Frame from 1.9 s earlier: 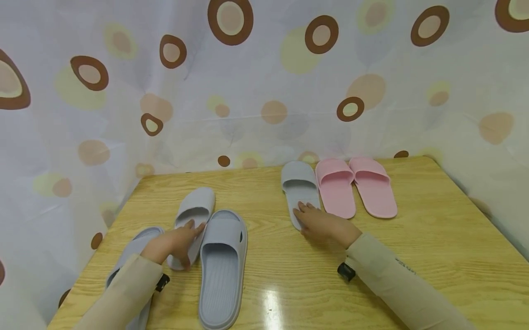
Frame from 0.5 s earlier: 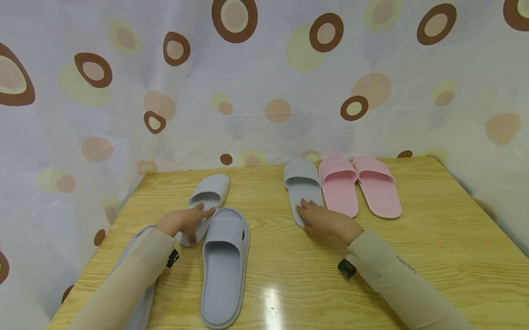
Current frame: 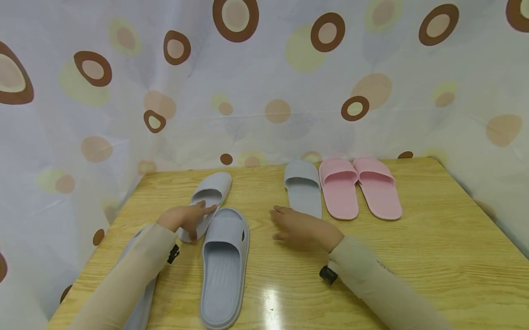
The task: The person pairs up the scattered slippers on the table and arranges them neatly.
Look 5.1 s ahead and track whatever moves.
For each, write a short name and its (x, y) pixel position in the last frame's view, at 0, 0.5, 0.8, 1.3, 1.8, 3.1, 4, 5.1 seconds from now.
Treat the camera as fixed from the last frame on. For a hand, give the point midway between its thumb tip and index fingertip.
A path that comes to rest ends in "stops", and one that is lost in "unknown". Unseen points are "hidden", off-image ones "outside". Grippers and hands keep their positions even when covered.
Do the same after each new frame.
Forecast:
light gray slipper: (207, 204) (209, 201) (209, 199) (211, 197) (212, 196) (218, 195) (227, 191) (235, 188)
blue-gray thick-soled slipper: (224, 261) (224, 261) (222, 262) (221, 268) (219, 275) stops
right hand: (278, 221) (245, 230) (243, 235) unknown

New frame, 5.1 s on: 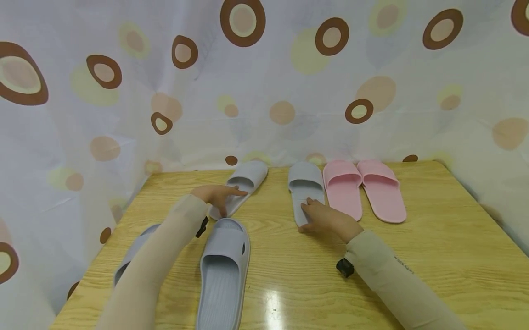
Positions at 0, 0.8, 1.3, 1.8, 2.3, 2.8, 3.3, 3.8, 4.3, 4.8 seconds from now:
light gray slipper: (240, 189) (248, 187) (256, 188) (261, 190) (263, 194) (267, 195) (269, 196) stops
left hand: (245, 203) (253, 202) (260, 204) (266, 207) (271, 211) (276, 213) (279, 214) (281, 214) (284, 213) (278, 210)

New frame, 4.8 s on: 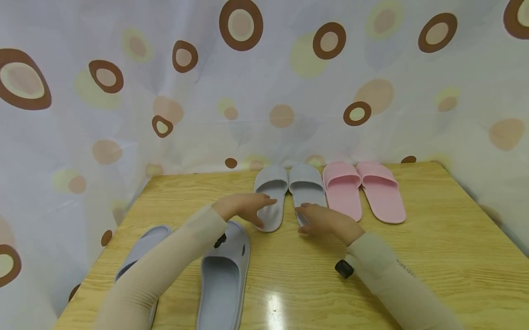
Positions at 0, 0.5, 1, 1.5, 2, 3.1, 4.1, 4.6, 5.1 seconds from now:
blue-gray thick-soled slipper: (222, 275) (222, 275) (222, 275) (222, 275) (222, 275) (224, 276) (225, 268) (227, 265) (227, 260)
blue-gray thick-soled slipper: (135, 277) (135, 277) (135, 277) (135, 277) (135, 277) hidden (161, 266) (164, 264) (167, 262)
left hand: (277, 212) (257, 215) (231, 222) (195, 244) (164, 273) unknown
right hand: (301, 217) (280, 218) (259, 232) (238, 267) (231, 294) (215, 323) (220, 320) (222, 314) (230, 301)

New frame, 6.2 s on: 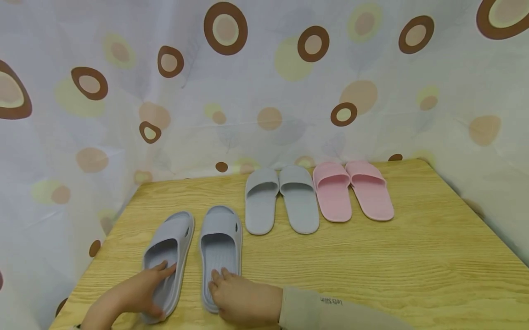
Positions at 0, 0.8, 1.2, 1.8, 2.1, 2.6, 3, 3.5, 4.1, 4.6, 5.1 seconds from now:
blue-gray thick-soled slipper: (221, 254) (222, 247) (223, 244) (224, 240) (225, 237) (225, 232) (225, 229) (225, 226) (226, 222) (226, 220) (226, 216)
blue-gray thick-soled slipper: (166, 260) (170, 255) (171, 253) (174, 250) (175, 247) (177, 243) (178, 240) (181, 234) (183, 230) (184, 227) (186, 223)
left hand: (181, 284) (185, 278) (186, 275) (188, 270) (188, 269) (190, 264) (192, 261) (194, 255) (196, 250) (198, 246) (200, 240)
right hand: (222, 290) (224, 282) (224, 278) (225, 274) (225, 270) (226, 265) (226, 261) (227, 256) (227, 252) (228, 249) unknown

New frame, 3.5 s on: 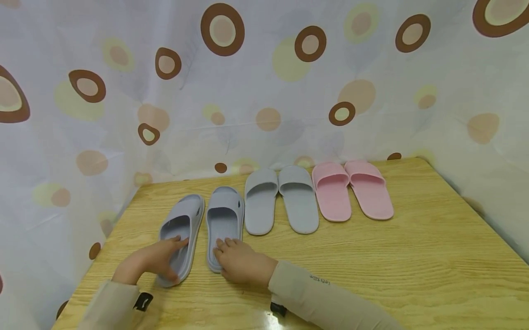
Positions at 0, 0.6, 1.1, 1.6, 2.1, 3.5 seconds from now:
blue-gray thick-soled slipper: (225, 226) (225, 223) (226, 220) (225, 217) (225, 214) hidden
blue-gray thick-soled slipper: (180, 236) (183, 231) (184, 228) (186, 224) (188, 219) hidden
left hand: (193, 256) (195, 251) (198, 247) (199, 242) (203, 236) unknown

